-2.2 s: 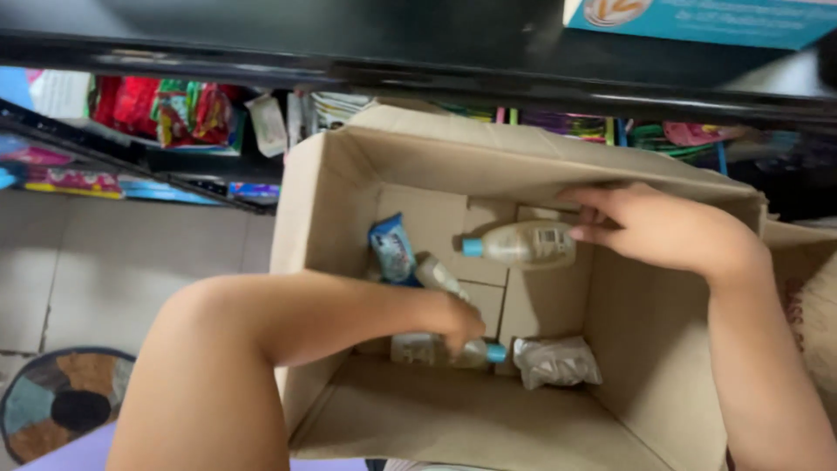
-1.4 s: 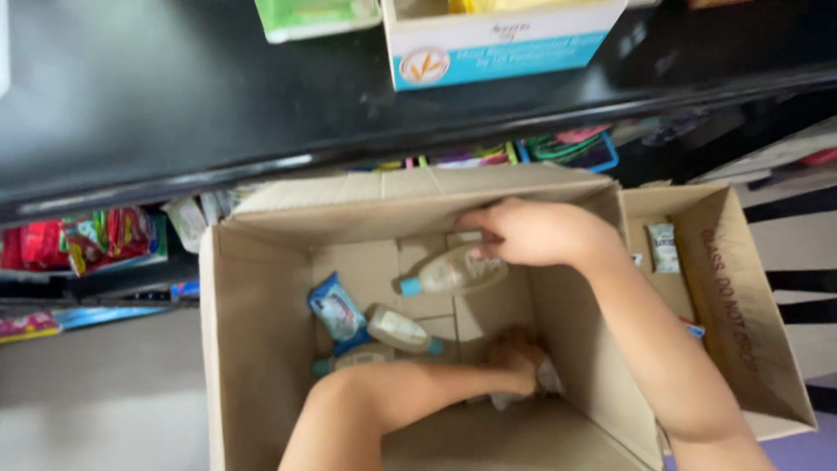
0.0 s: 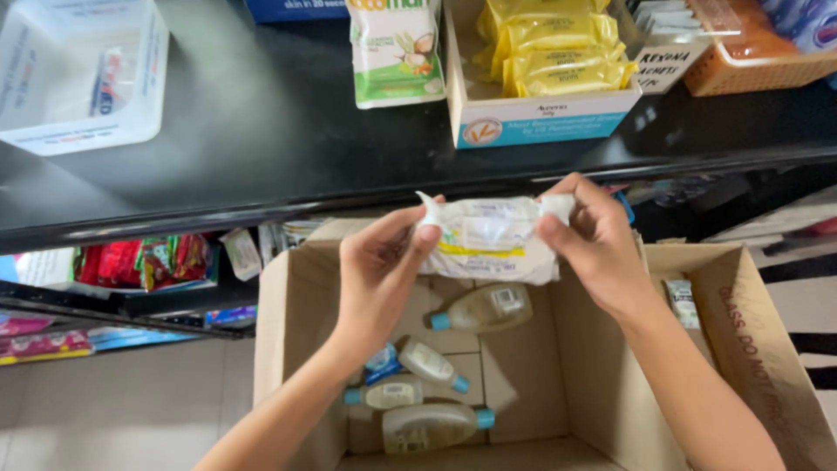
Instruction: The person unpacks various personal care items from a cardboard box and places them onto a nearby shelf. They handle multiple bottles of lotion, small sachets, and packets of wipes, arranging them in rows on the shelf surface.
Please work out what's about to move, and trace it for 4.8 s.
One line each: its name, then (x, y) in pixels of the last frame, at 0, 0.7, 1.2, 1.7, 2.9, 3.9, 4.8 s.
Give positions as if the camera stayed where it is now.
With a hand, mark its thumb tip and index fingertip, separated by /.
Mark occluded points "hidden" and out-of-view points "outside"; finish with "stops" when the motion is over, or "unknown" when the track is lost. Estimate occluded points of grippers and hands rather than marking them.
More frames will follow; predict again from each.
white soft packet: (490, 239) (534, 271) (480, 225) (534, 16) hidden (478, 47) (478, 47)
large Aveeno bottle with blue cap: (484, 310) (484, 310) (484, 310) (484, 310) (492, 299) (494, 311) (511, 243)
left hand: (440, 234)/(444, 206) (496, 325)/(485, 246) (461, 288)/(450, 260) (466, 277)/(441, 207) (490, 321)/(479, 312) (460, 326)/(448, 346) (463, 301)/(470, 271)
right hand: (538, 226)/(542, 220) (522, 263)/(510, 252) (480, 304)/(469, 259) outside (530, 318)/(511, 291) (547, 342)/(495, 295) (565, 234)/(548, 217)

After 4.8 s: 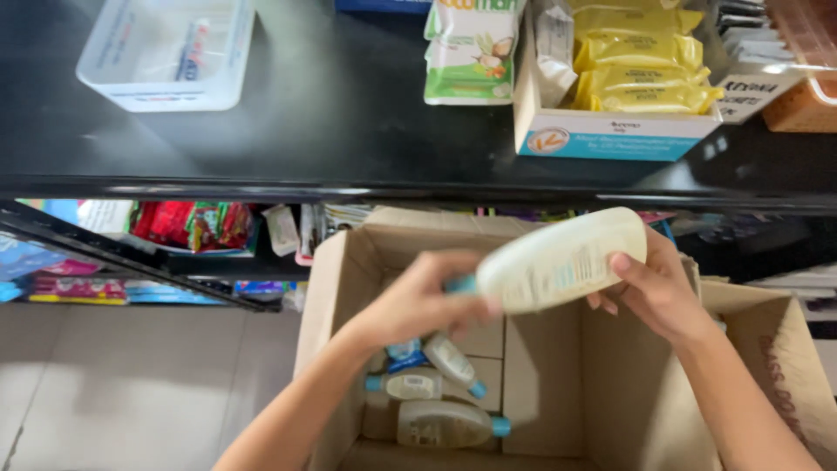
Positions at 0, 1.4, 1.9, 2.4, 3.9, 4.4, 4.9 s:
large Aveeno bottle with blue cap: (556, 262) hidden hidden hidden outside stops
large Aveeno bottle with blue cap: (447, 425) (447, 425) (447, 425) (447, 425) (483, 259) (354, 29) outside
right hand: (613, 260)/(594, 239) (570, 331)/(565, 301) (569, 334)/(565, 304) (567, 333)/(561, 303) (555, 327)/(538, 295) (555, 328)/(548, 298) (552, 333)/(547, 302)

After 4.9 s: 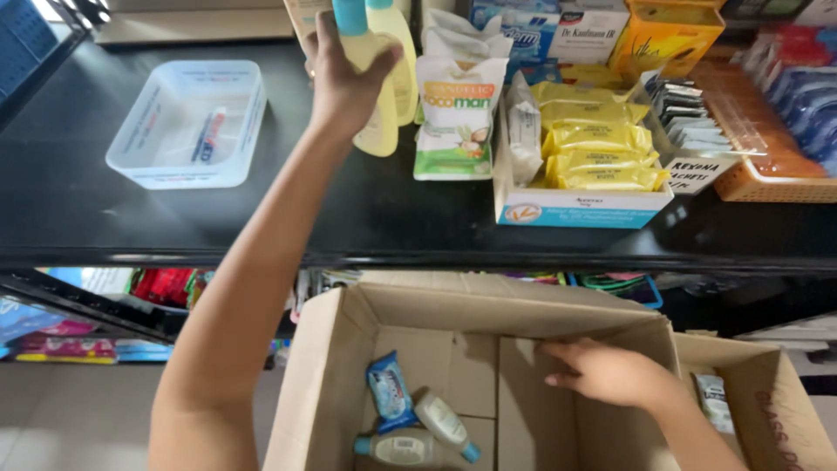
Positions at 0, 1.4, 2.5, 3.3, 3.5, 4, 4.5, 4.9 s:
large Aveeno bottle with blue cap: (368, 85) (389, 71) stops
small Aveeno bottle with blue cap: (446, 425) (457, 425) (285, 102) (323, 55) (331, 60) (344, 60) hidden hidden
small Aveeno bottle with blue cap: (398, 447) (398, 447) (398, 447) (398, 447) (398, 447) (398, 447) (398, 447) (447, 404)
left hand: (394, 53)/(345, 19) (431, 435)/(463, 404) (284, 70)/(292, 45) (353, 76)/(308, 28) (357, 100)/(330, 67) (363, 101)/(341, 65) (470, 420)/(468, 396) (442, 450)/(451, 432)
right hand: (551, 382)/(545, 350) (547, 373)/(536, 343) (552, 372)/(543, 342) (559, 371)/(553, 341) (565, 369)/(558, 341) (564, 368)/(556, 338) (547, 368)/(537, 339) (544, 362)/(538, 334)

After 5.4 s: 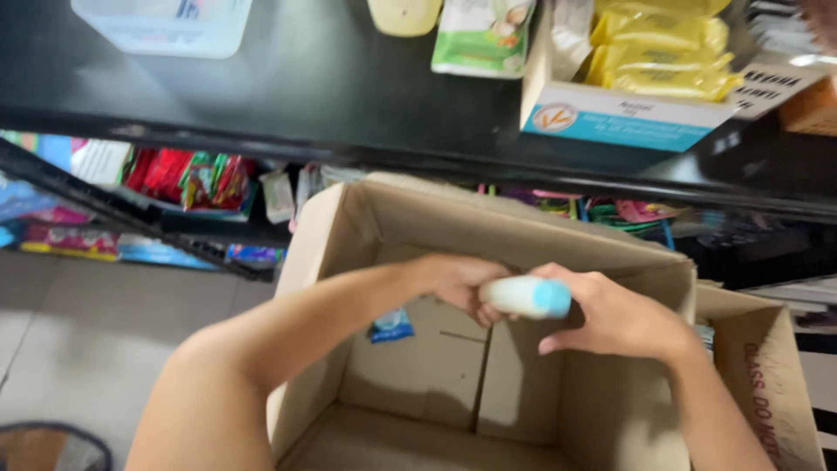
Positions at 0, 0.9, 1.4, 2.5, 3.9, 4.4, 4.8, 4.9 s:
small Aveeno bottle with blue cap: (523, 297) (426, 66) outside outside stops
blue sachet packet: (390, 323) (390, 323) (390, 323) (389, 319) (617, 269) (584, 284) (564, 293) (561, 294)
left hand: (524, 290)/(518, 307) (445, 131)/(458, 72) outside (388, 294)/(400, 290) (525, 270)/(511, 226) unknown
right hand: (540, 338)/(520, 286) (572, 278)/(577, 276) (563, 299)/(557, 282) (557, 308)/(549, 289) (620, 323)/(625, 269) (653, 351)/(638, 327) (674, 370)/(676, 364) (700, 349)/(693, 342)

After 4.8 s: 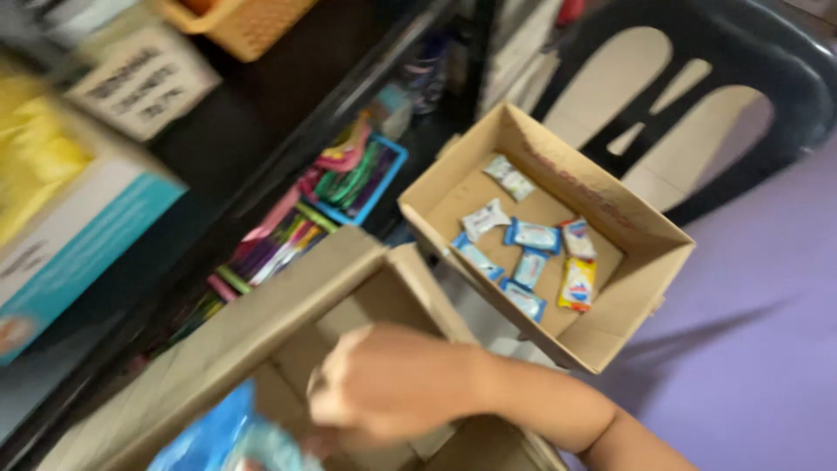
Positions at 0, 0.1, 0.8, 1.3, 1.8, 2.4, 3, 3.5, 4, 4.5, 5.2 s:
blue sachet packet: (249, 445) (253, 443) (275, 469) (331, 374) (286, 345) (300, 349) (314, 365) (330, 357) (312, 368) (293, 371) (290, 383)
clear plastic tub: outside outside outside outside outside (316, 444) (338, 424) stops
right hand: (328, 454)/(341, 426) (313, 424)/(313, 413) (301, 432)/(285, 431) (356, 344)/(337, 344) (303, 356)/(287, 349) (308, 311)/(282, 302) (324, 346)/(325, 335) (267, 359)/(268, 344) (277, 377)/(280, 365) (266, 382)/(268, 372) (550, 190)/(564, 183)

